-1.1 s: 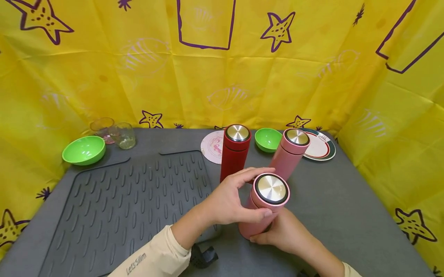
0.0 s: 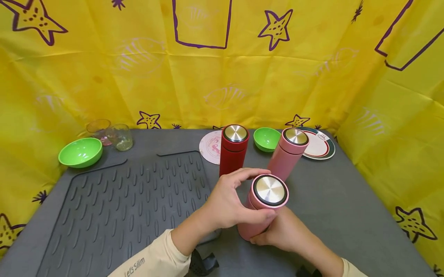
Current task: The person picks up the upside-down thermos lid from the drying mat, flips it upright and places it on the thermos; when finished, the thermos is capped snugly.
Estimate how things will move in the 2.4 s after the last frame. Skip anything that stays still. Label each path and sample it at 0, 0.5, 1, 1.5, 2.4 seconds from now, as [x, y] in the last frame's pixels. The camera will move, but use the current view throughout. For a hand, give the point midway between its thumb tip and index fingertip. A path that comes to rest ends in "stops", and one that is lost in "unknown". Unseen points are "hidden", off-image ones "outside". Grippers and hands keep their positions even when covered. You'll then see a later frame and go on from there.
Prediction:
pink thermos lid with steel top: [269, 194] [269, 192] [269, 193] [269, 192] [335, 170]
pink thermos bottle: [254, 226] [255, 230] [254, 225] [255, 226] [310, 195]
left hand: [270, 194] [273, 196] [272, 195] [272, 196] [211, 220]
right hand: [248, 228] [248, 226] [250, 226] [248, 227] [300, 209]

